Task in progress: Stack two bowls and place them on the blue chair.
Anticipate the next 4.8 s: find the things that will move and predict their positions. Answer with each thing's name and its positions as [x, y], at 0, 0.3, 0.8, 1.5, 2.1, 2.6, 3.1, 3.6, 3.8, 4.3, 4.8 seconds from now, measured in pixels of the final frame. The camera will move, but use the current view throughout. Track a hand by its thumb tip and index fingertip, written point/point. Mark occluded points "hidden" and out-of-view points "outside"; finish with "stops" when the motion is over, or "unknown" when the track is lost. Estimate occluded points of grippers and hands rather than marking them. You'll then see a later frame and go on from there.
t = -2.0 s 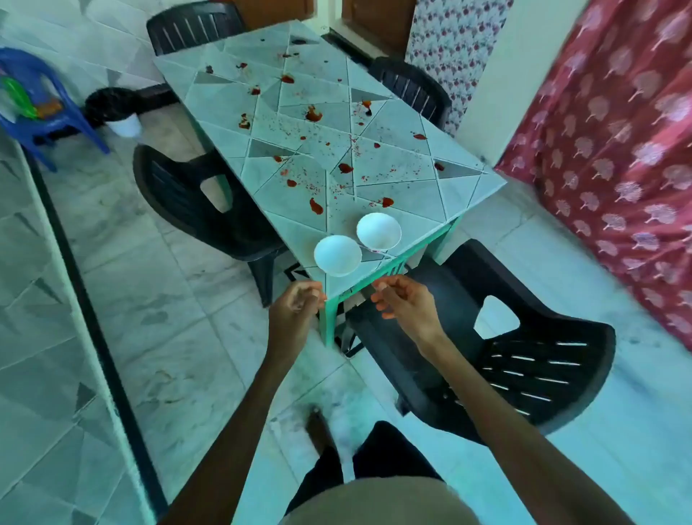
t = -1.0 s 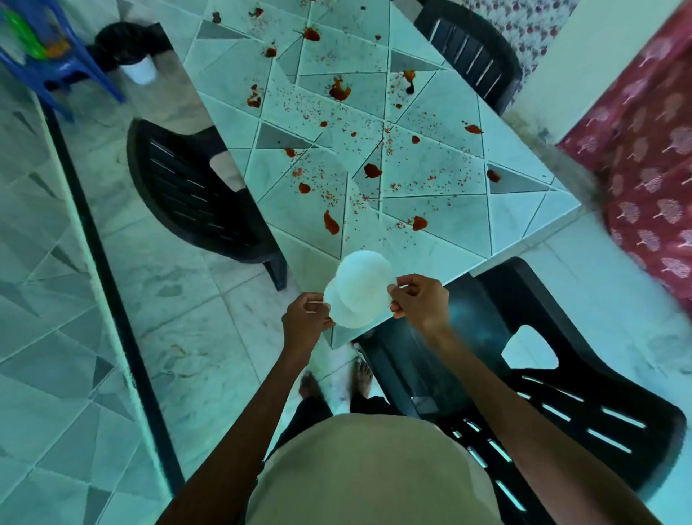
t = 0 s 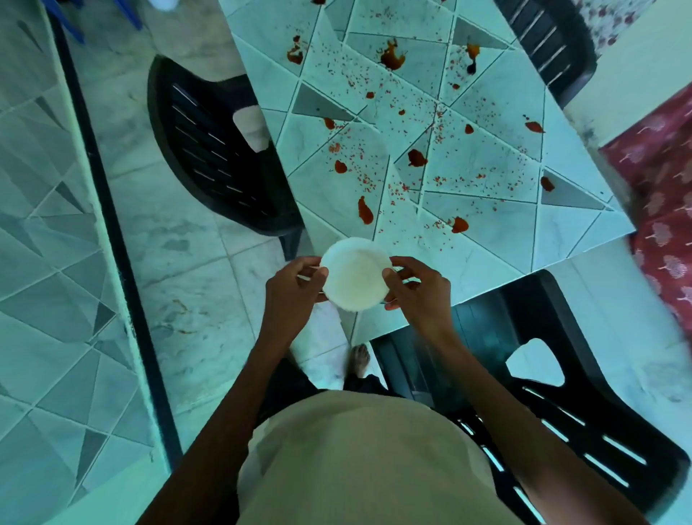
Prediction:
white bowl: [356, 274] [219, 216] outside outside outside outside outside outside stops
left hand: [321, 271]/[321, 262] [192, 225]/[190, 209] outside outside outside outside outside outside stops
right hand: [389, 271]/[390, 261] [278, 213]/[279, 202] outside outside outside outside outside outside outside outside outside

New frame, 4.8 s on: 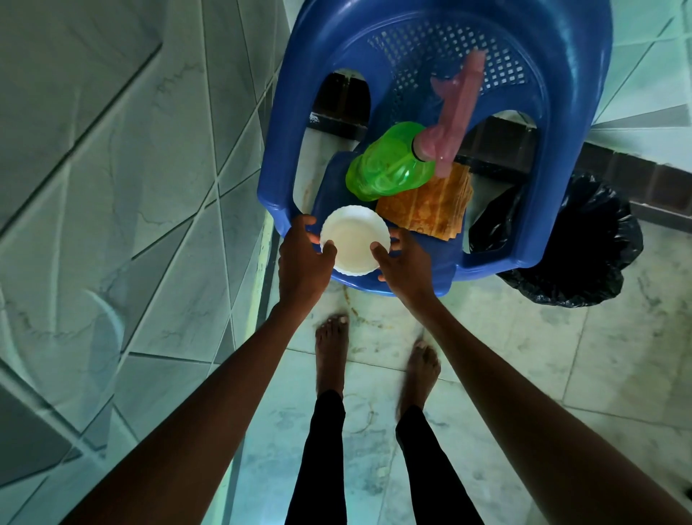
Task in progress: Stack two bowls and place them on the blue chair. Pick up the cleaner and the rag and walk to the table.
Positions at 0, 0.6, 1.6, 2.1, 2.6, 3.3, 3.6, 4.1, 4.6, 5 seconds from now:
green spray bottle with pink trigger: [402, 156] [402, 156] [402, 156] [402, 156] [402, 156] [402, 156] [402, 156] [423, 139] [416, 127] outside
orange rag: [428, 202] [428, 202] [428, 202] [428, 202] [428, 202] [428, 202] [428, 202] [442, 180] [462, 163] outside
left hand: [331, 242]/[315, 220] [317, 251]/[311, 238] [328, 245]/[313, 233] [329, 241]/[316, 228] [330, 241]/[321, 223] [337, 230]/[317, 213] [416, 194]/[363, 129] [456, 148]/[457, 65] [467, 63]/[472, 15] unknown
right hand: [374, 243]/[384, 231] [372, 247]/[374, 244] [367, 237]/[376, 232] [372, 234]/[377, 231] [385, 237]/[388, 230] [395, 230]/[390, 233] [409, 238]/[424, 194] [447, 204]/[433, 191] [471, 165]/[474, 143] outside

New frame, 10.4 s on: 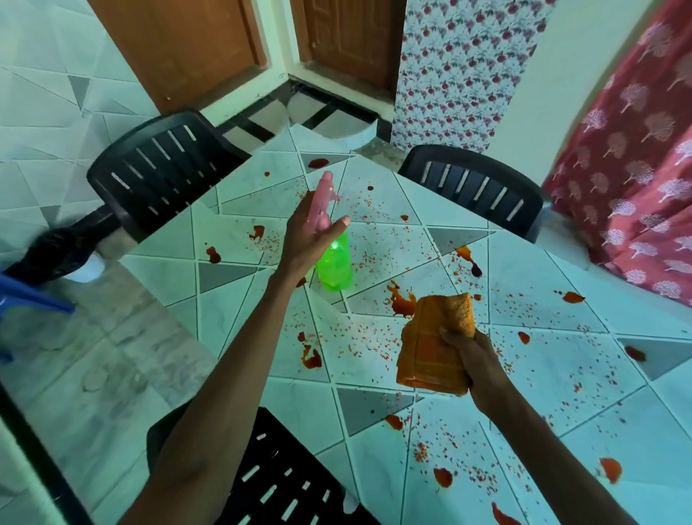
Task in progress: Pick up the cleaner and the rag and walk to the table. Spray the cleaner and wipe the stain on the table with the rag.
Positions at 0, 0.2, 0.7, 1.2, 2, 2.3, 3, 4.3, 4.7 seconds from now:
green spray bottle with pink trigger: [332, 247] [328, 244] [342, 265] stops
orange rag: [435, 344] [446, 357] [622, 505] outside outside outside outside [619, 416] [521, 371]
left hand: [347, 220]/[328, 181] [348, 257]/[311, 218] [522, 403]/[521, 393] [604, 396]/[596, 369] [599, 379]/[594, 331] [582, 366]/[574, 320] [580, 365]/[570, 324] [512, 376]/[507, 329] [481, 381]/[477, 339]
right hand: [441, 325]/[447, 320] [454, 339]/[461, 335] [646, 486]/[633, 472] outside outside outside outside [620, 402]/[629, 383] [524, 368]/[530, 343]

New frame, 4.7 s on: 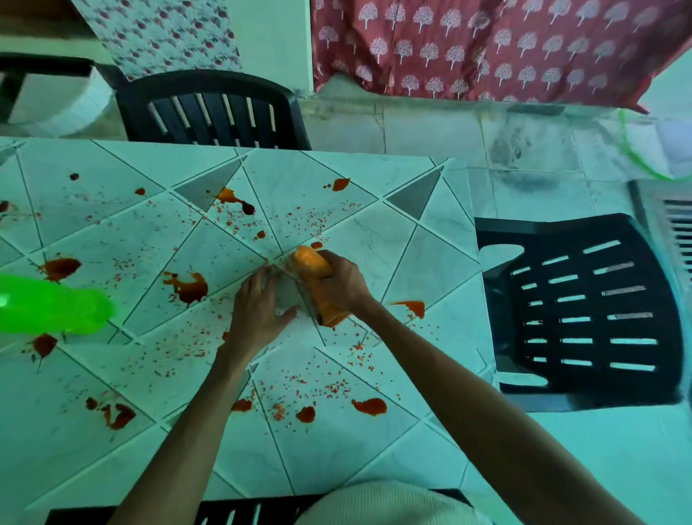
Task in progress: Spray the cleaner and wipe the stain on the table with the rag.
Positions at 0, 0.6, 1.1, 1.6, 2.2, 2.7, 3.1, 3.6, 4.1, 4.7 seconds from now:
orange rag: [318, 284] [448, 332] [310, 336] [449, 388] [298, 372] [360, 400] [394, 437] [246, 403] [318, 464] [223, 361]
left hand: [298, 312]/[278, 275] [312, 357]/[290, 320] [291, 365]/[275, 334] [292, 371]/[279, 340] [268, 388]/[256, 360] [264, 396]/[255, 369] [264, 431]/[252, 398] [215, 436]/[200, 402] [202, 450]/[194, 408] [181, 406]/[169, 370]
right hand: [317, 280]/[315, 253] [447, 322]/[446, 309] [307, 328]/[307, 304] [460, 386]/[453, 367] [302, 369]/[304, 338] [370, 400]/[362, 371] [398, 435]/[395, 414] [251, 404]/[258, 370] [323, 464]/[330, 443] [231, 356]/[246, 337]

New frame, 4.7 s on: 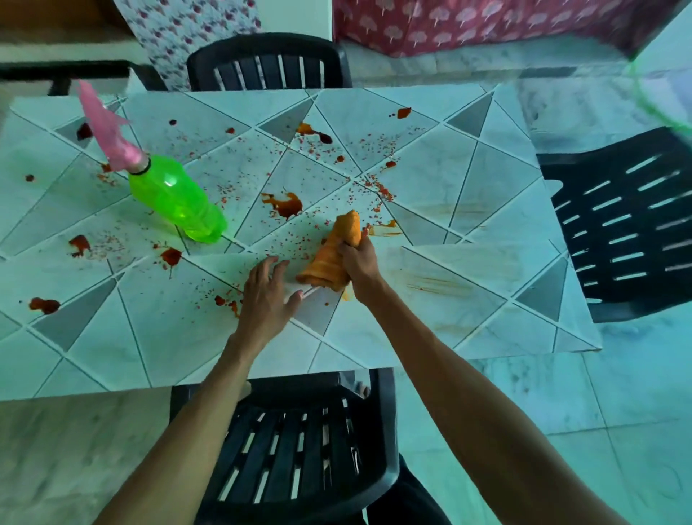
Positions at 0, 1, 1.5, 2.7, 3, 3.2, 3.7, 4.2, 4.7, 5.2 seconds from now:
orange rag: [331, 254] [299, 227] [418, 185] [421, 127] [373, 145] [320, 156] [366, 136] [450, 116] [335, 137] [339, 111]
left hand: [298, 295]/[284, 266] [280, 253]/[270, 239] [285, 235]/[277, 235] [287, 167]/[265, 154] [285, 172]/[264, 159] [268, 181]/[260, 158] [293, 155]/[286, 140] [342, 156]/[336, 141] [275, 161]/[250, 148] [252, 161]/[248, 147]
right hand: [340, 246]/[347, 235] [305, 217]/[301, 205] [421, 170]/[418, 169] [421, 118]/[419, 110] [375, 130]/[374, 127] [320, 145]/[317, 140] [366, 125]/[359, 115] [454, 110]/[448, 103] [331, 119]/[328, 117] [344, 98]/[332, 87]

